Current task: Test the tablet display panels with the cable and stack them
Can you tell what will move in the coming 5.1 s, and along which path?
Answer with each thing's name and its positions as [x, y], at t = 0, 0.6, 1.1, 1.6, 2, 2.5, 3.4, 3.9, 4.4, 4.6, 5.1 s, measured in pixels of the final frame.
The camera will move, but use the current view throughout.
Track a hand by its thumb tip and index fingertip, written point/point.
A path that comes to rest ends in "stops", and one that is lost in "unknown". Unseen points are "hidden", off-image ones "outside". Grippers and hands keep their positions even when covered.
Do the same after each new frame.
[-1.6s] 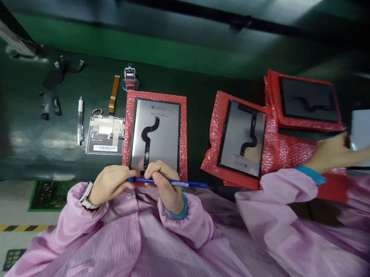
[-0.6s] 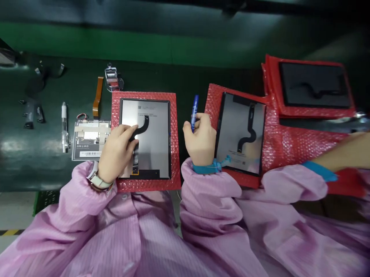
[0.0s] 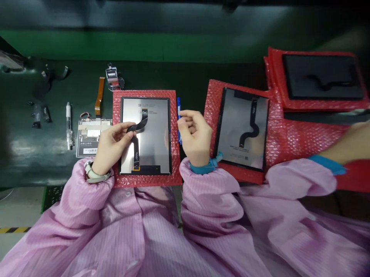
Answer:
orange ribbon test cable: [99, 96] [99, 96] [99, 96] [99, 96] [99, 96] [99, 96] [86, 88] [74, 72] [110, 108] [116, 124] [124, 133]
left hand: [137, 133]/[135, 125] [135, 133]/[132, 122] [137, 134]/[131, 133] [137, 136]/[136, 129] [136, 137]/[135, 131] [135, 136]/[136, 132] [98, 98]/[90, 82] [80, 78]/[96, 91] [110, 111]/[113, 119] [118, 125]/[113, 130] [122, 136]/[117, 140]
right hand: [179, 123]/[176, 117] [153, 138]/[147, 122] [152, 133]/[144, 125] [151, 143]/[143, 126] [151, 144]/[144, 129] [143, 117]/[146, 119] [134, 116]/[138, 113] [133, 115]/[129, 114] [124, 134]/[126, 149] [125, 139]/[134, 145] [128, 136]/[134, 143]

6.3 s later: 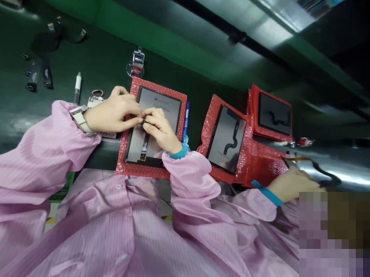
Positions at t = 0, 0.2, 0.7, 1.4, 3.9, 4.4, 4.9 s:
tablet display panel with black flex cable: [153, 127] [153, 127] [153, 127] [157, 126] [116, 108] [128, 91] [140, 98]
orange ribbon test cable: [136, 116] [135, 115] [132, 111] [119, 95] hidden hidden hidden
left hand: [142, 121]/[135, 124] [144, 121]/[135, 124] [141, 100]/[135, 99] [134, 159]/[137, 151] [110, 96]/[111, 68] [81, 92]/[94, 87] [99, 105]/[114, 92]
right hand: [141, 123]/[144, 132] [142, 122]/[142, 131] [154, 115]/[143, 109] [180, 150]/[184, 135] unknown

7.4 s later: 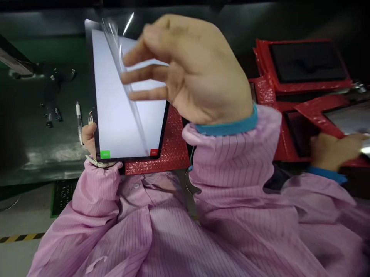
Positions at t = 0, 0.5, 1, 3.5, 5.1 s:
tablet display panel with black flex cable: [127, 96] [129, 93] [138, 101] [138, 121] [171, 117]
clear protective film: [124, 77] [142, 103] [155, 121] hidden hidden
left hand: [94, 120]/[102, 103] [95, 123]/[99, 108] [88, 122]/[104, 113] [137, 108]/[128, 84] [115, 146]/[122, 136]

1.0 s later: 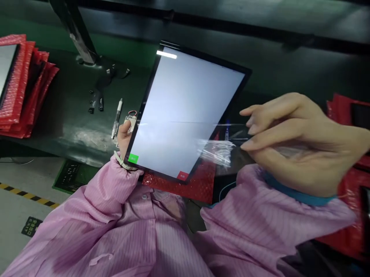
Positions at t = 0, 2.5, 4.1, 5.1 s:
tablet display panel with black flex cable: [184, 114] [176, 133] [211, 140] [189, 139]
left hand: [129, 118]/[146, 114] [186, 122]/[180, 94] [141, 147]/[150, 140] [151, 142]/[161, 144]

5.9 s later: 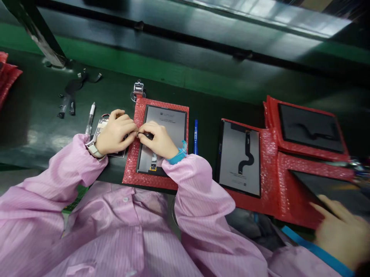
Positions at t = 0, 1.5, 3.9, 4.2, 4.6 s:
tablet display panel with black flex cable: [162, 141] [162, 149] hidden hidden hidden
orange ribbon test cable: [136, 132] [121, 99] stops
left hand: [135, 132]/[135, 135] [139, 166]/[139, 159] [166, 175]/[159, 176] [166, 173]/[160, 174] [167, 174]/[163, 175]
right hand: [138, 136]/[141, 140] [196, 103]/[195, 113] unknown

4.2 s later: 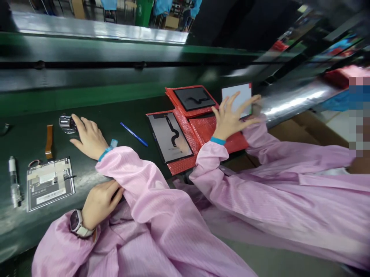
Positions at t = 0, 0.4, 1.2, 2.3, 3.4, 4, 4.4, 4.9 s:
blue marker pen: [134, 135] [134, 135] [134, 135] [134, 135] [134, 135] [142, 174] [137, 192] [139, 176]
blue pen cap: [144, 143] [144, 143] [144, 143] [144, 143] [144, 143] [126, 196] [121, 215] [104, 193]
tablet display panel with black flex cable: [170, 137] [170, 137] [158, 153] [137, 154] [109, 166] [104, 167] stops
red bubble wrap sleeve: [173, 142] [173, 142] [160, 164] [102, 190] [106, 169] [102, 168] stops
left hand: [123, 187]/[121, 190] [125, 187]/[125, 189] [150, 164]/[149, 161] [79, 209]/[81, 191] [93, 186]/[87, 175] [115, 208]/[113, 193] [107, 221]/[108, 238] [95, 195]/[102, 198]
right hand: [72, 138]/[74, 116] [162, 164]/[166, 155] [157, 192]/[154, 191] [166, 166]/[168, 166] [123, 189]/[125, 192] [122, 184]/[124, 185] [123, 196]/[126, 204] [115, 177]/[122, 182]

